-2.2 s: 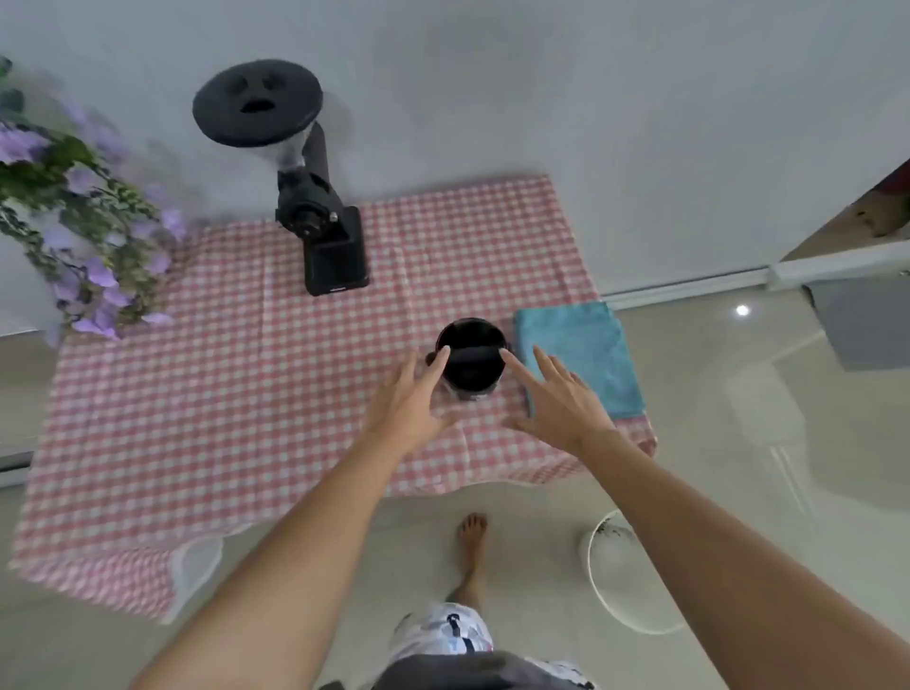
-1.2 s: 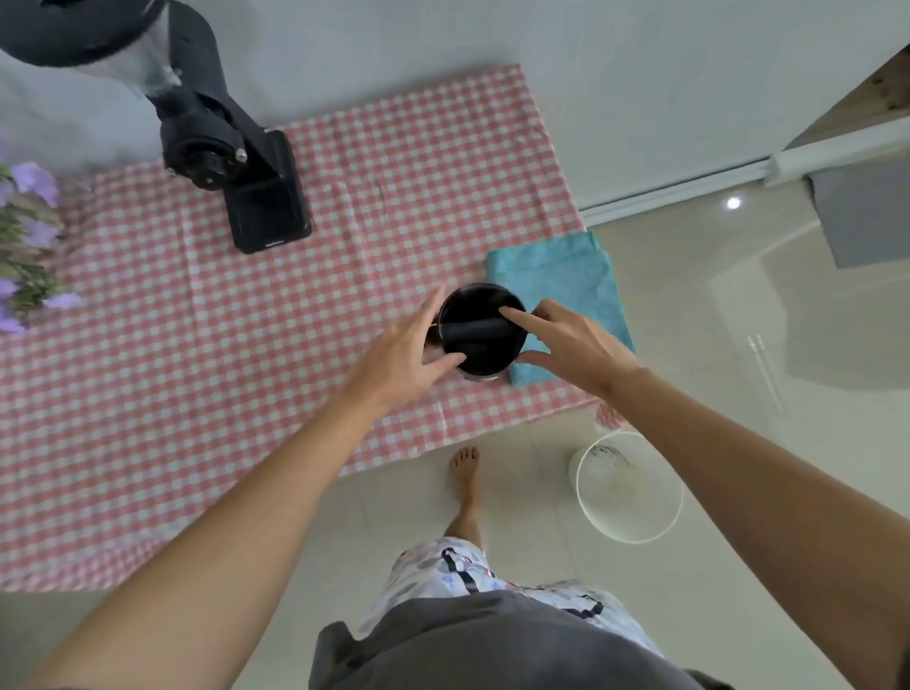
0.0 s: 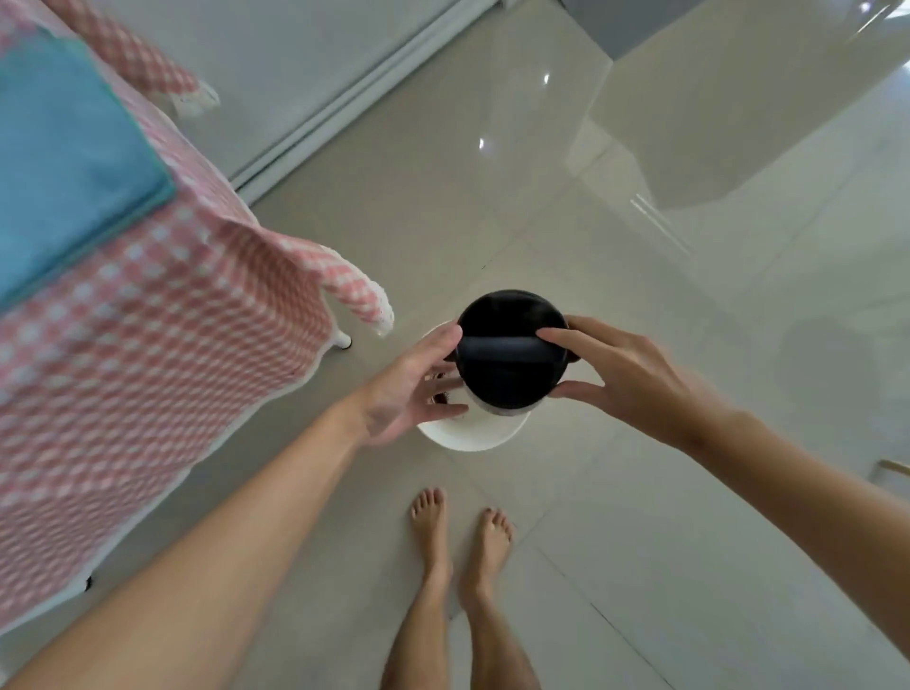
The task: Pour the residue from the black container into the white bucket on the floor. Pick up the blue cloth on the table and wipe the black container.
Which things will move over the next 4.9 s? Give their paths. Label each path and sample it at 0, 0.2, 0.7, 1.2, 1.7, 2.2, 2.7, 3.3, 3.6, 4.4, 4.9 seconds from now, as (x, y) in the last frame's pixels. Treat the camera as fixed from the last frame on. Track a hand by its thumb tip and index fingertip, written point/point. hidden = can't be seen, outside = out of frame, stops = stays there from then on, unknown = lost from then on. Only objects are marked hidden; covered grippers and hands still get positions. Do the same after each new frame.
black container with crossbar: (512, 351) (493, 377) (481, 376) (461, 373) (471, 380) (473, 380) (476, 373) (507, 384) (520, 349) hidden hidden
left hand: (464, 334)/(482, 345) (465, 364)/(471, 378) (458, 378)/(468, 355) (469, 412)/(436, 354) (453, 405)/(463, 362) (452, 404)/(468, 363) (472, 409)/(455, 348) (482, 356)/(482, 380) (433, 276)/(475, 345) unknown
right hand: (550, 392)/(542, 334) (522, 408)/(516, 360) (510, 400)/(498, 353) (519, 438)/(532, 385) (507, 445)/(529, 394) (512, 448)/(532, 395) (514, 431)/(538, 378) (529, 441)/(556, 346) (548, 464)/(608, 251) unknown

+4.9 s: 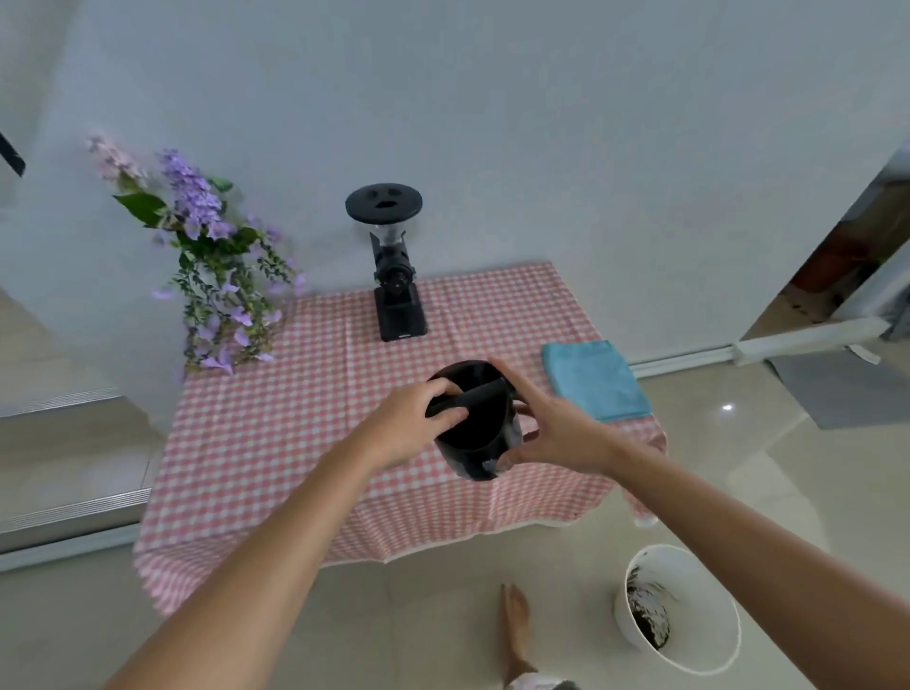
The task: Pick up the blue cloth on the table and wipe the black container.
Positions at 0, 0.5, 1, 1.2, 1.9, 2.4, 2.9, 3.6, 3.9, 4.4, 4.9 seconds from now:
black container with crossbar: (475, 418) (468, 357) (446, 330) (446, 323) (468, 292) (459, 301) (505, 294) (474, 259) (508, 252) (502, 225) (469, 224)
blue cloth: (596, 378) (596, 378) (595, 389) (593, 385) (521, 294) (494, 316) (550, 321) (505, 283) (550, 294) (532, 270) (498, 232)
left hand: (464, 408)/(467, 397) (456, 350)/(458, 349) (429, 324)/(430, 331) (429, 318)/(430, 325) (455, 284)/(456, 304) (464, 289)/(466, 312) (482, 283)/(487, 300) (470, 256)/(480, 275) (485, 239)/(490, 253) (479, 211)/(487, 242) (477, 215)/(489, 237)
right hand: (500, 464)/(492, 359) (588, 394)/(624, 376) (627, 408)/(637, 411) (618, 400)/(631, 405) (507, 320)/(507, 298) (494, 290)/(485, 273) (523, 274)/(537, 272) (505, 229)/(496, 232) (520, 215)/(529, 231) (529, 205)/(515, 202) (483, 245)/(492, 198)

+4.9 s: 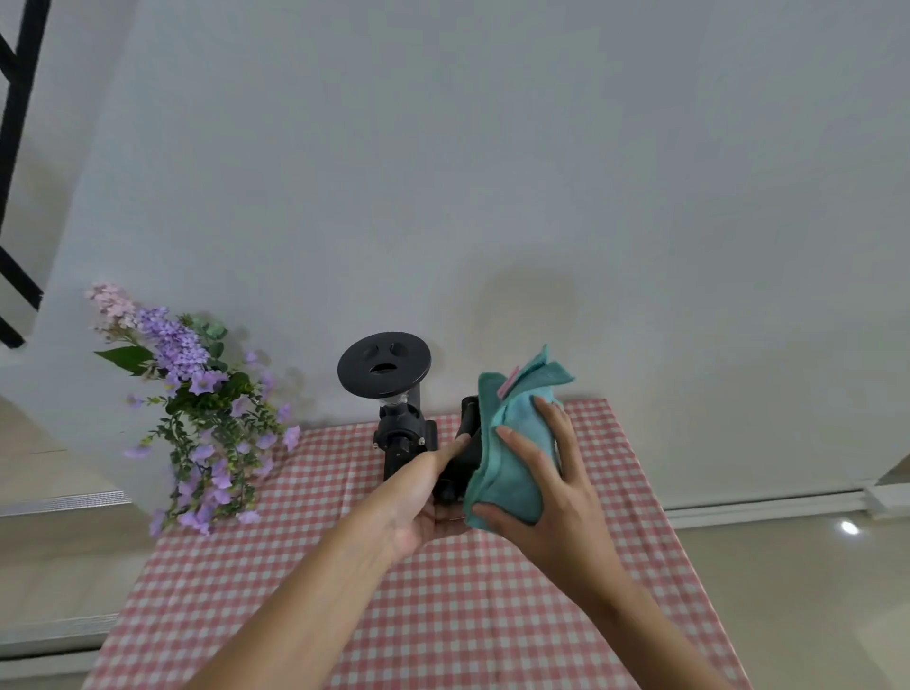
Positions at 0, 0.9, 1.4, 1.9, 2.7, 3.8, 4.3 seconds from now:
black container with crossbar: (464, 448) (471, 424) (493, 421) (453, 379) (434, 357) (457, 357) (446, 342)
blue cloth: (512, 441) (516, 477) (539, 519) (502, 421) (493, 404) (522, 423) (496, 413)
left hand: (476, 438)/(493, 467) (495, 419)/(436, 379) (465, 391)/(478, 383) (477, 385)/(483, 383) (451, 368)/(463, 371) (414, 342)/(464, 351) (453, 363)/(449, 353)
right hand: (473, 505)/(492, 430) (519, 433)/(506, 400) (518, 426)/(536, 461) (488, 416)/(499, 335) (479, 378)/(523, 316) (532, 379)/(480, 382) (513, 380)/(502, 340)

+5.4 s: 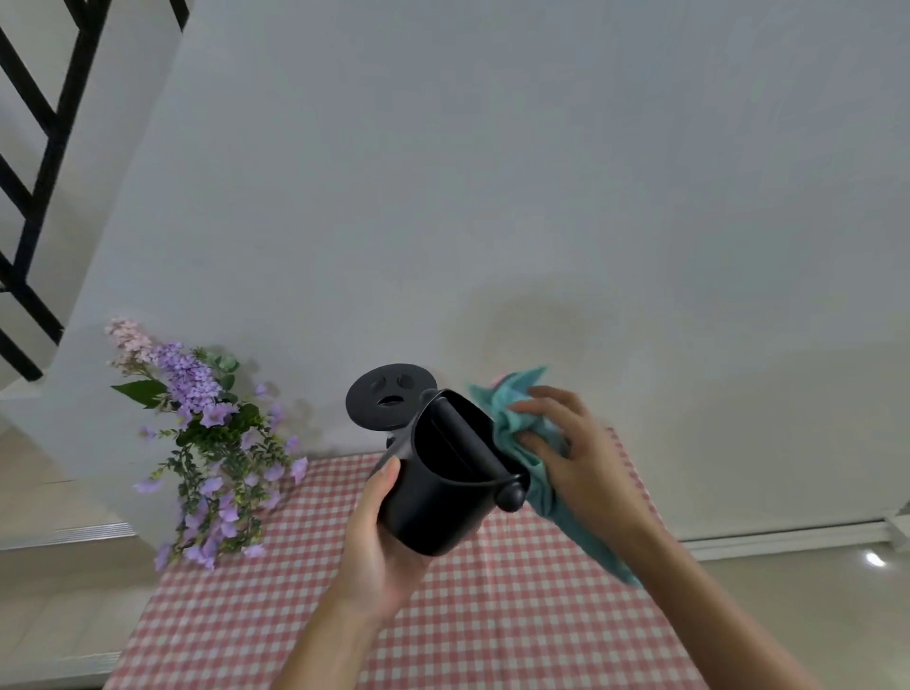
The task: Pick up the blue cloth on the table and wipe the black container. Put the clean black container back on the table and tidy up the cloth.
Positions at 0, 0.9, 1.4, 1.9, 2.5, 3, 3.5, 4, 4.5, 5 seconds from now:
black container with crossbar: (448, 471) (461, 516) (447, 506) (445, 505) (503, 477) (470, 495) (463, 558) (443, 592) (435, 616) (407, 569)
blue cloth: (537, 462) (610, 558) (602, 568) (594, 616) (566, 479) (535, 582) (674, 657) (689, 679) (680, 668) (680, 668)
left hand: (415, 465)/(444, 443) (458, 558)/(451, 457) (454, 536)/(435, 451) (439, 530)/(427, 447) (519, 499)/(488, 444) (496, 514)/(461, 478) (495, 568)/(458, 533) (470, 617)/(438, 564) (447, 654)/(413, 584) (405, 606)/(388, 542)
right hand: (519, 434)/(506, 419) (509, 501)/(500, 511) (502, 503)/(494, 516) (508, 533)/(516, 570) (570, 432)/(572, 406) (556, 530)/(554, 491) (689, 639)/(691, 642) (721, 652)/(766, 674) (459, 640)/(458, 560) (422, 595)/(426, 534)

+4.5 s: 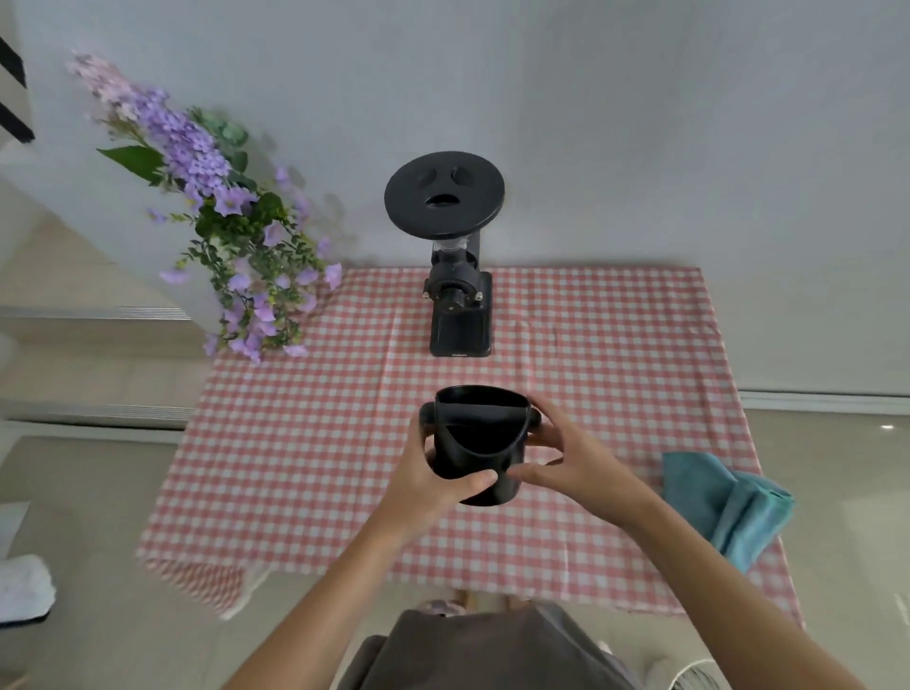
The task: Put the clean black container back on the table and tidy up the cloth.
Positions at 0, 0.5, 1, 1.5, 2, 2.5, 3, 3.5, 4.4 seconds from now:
black container with crossbar: (479, 442) (449, 390) stops
blue cloth: (727, 505) (727, 505) (727, 505) (727, 505) (727, 505) (727, 505) (733, 522) (787, 482) (685, 508)
left hand: (489, 477)/(458, 410) (446, 424)/(430, 362) (447, 409)/(432, 356) (441, 419)/(416, 361) (491, 428)/(495, 423) (678, 552)/(658, 534) (772, 565)/(735, 494) (716, 449)/(705, 449) (631, 574)/(639, 561)
right hand: (506, 471)/(512, 396) (463, 417)/(472, 360) (463, 406)/(472, 360) (478, 427)/(495, 361) (730, 523)/(749, 484) (786, 525)/(749, 464) (783, 521)/(771, 508) (871, 437)/(867, 432) (771, 589)/(759, 580)

